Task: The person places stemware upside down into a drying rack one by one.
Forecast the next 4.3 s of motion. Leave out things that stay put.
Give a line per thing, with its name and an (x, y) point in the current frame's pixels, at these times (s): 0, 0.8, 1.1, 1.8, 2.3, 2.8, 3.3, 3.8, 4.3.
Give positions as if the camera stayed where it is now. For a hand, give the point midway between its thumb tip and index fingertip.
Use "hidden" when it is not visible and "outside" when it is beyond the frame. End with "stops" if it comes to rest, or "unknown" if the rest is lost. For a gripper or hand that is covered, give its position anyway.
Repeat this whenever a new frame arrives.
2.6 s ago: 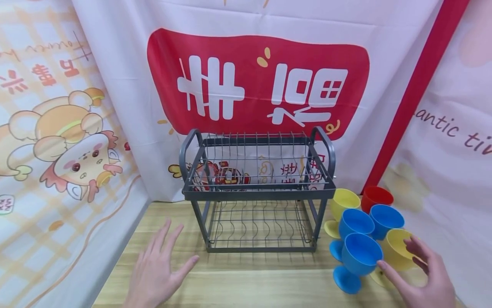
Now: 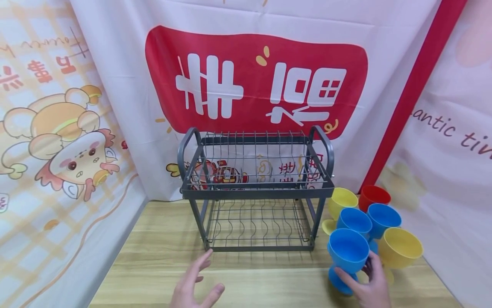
blue plastic goblet: (347, 256) (334, 258) (324, 262) (299, 267) (289, 269) (287, 267) (284, 269) (284, 265) (288, 259)
left hand: (216, 266) (265, 263) (269, 260) (278, 259) (281, 259) (281, 262) (277, 263) (272, 259) (266, 255)
right hand: (345, 252) (330, 255) (318, 258) (295, 268) (285, 268) (281, 267) (279, 269) (282, 269) (299, 263)

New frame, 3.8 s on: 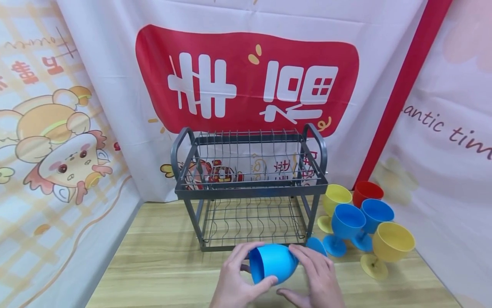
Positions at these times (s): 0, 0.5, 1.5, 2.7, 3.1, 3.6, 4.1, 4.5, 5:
blue plastic goblet: (280, 262) (284, 256) (286, 254) (285, 248) (285, 250) (292, 252) (296, 253) (298, 253) (308, 232)
left hand: (268, 257) (262, 253) (262, 253) (263, 245) (263, 247) (239, 241) (173, 191) (176, 175) (177, 175)
right hand: (278, 266) (295, 260) (292, 249) (284, 242) (286, 243) (292, 244) (295, 245) (297, 244) (306, 223)

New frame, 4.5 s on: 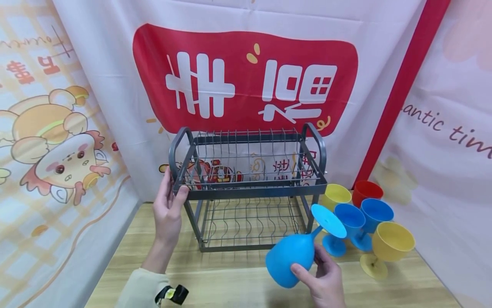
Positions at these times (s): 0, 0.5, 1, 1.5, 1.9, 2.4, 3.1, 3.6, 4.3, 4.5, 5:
blue plastic goblet: (297, 253) (307, 232) (318, 187) (300, 140) (286, 125) (281, 127) (276, 131) (276, 136) (278, 142) stops
right hand: (297, 244) (305, 223) (316, 180) (298, 134) (283, 121) (277, 123) (274, 128) (273, 131) (275, 135) (276, 135) (279, 134)

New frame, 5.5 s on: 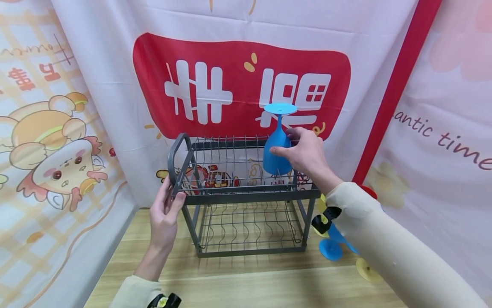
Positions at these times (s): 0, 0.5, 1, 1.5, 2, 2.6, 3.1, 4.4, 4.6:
yellow plastic goblet: (367, 269) (367, 269) (367, 269) (367, 269) (367, 269) (367, 269) (367, 269) (387, 243) (386, 242)
left hand: (174, 181) (173, 182) (167, 191) (173, 210) (186, 221) (259, 234) (310, 242) (358, 250) (359, 249)
right hand: (277, 139) (291, 136) (320, 163) (360, 197) (385, 212) (399, 225) (401, 238) (377, 246) (377, 246)

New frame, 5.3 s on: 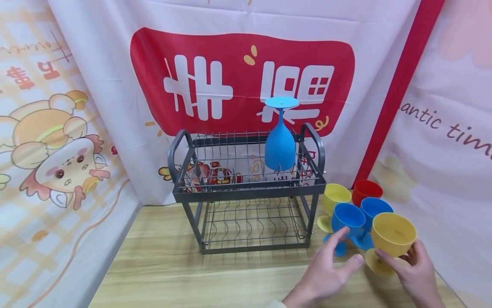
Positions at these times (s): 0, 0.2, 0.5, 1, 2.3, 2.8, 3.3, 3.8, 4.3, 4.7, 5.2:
yellow plastic goblet: (391, 240) (386, 237) (376, 233) (351, 233) (300, 254) (295, 252) (293, 250) (296, 246) (299, 235) stops
left hand: (350, 238) (344, 234) (333, 229) (314, 228) (287, 248) (284, 248) (283, 247) (278, 242) (271, 231) stops
right hand: (385, 236) (382, 232) (371, 230) (348, 234) (297, 257) (293, 253) (290, 251) (292, 249) (306, 240) (304, 227) (300, 224)

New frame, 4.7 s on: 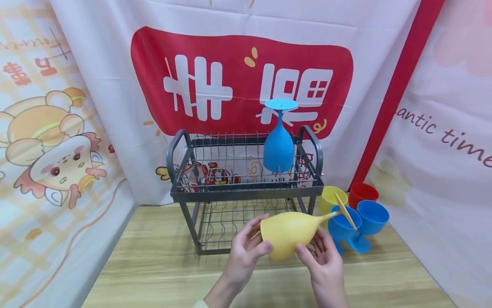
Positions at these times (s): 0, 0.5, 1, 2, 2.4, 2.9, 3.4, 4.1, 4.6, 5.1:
yellow plastic goblet: (296, 232) (298, 233) (299, 234) (300, 237) (306, 238) (308, 237) (308, 235) (291, 187) (268, 149) (245, 132)
left hand: (267, 228) (269, 228) (272, 230) (267, 233) (222, 221) (167, 187) (172, 177) stops
right hand: (302, 228) (297, 226) (295, 226) (296, 230) (302, 231) (304, 230) (305, 230) (286, 184) (263, 149) (241, 133)

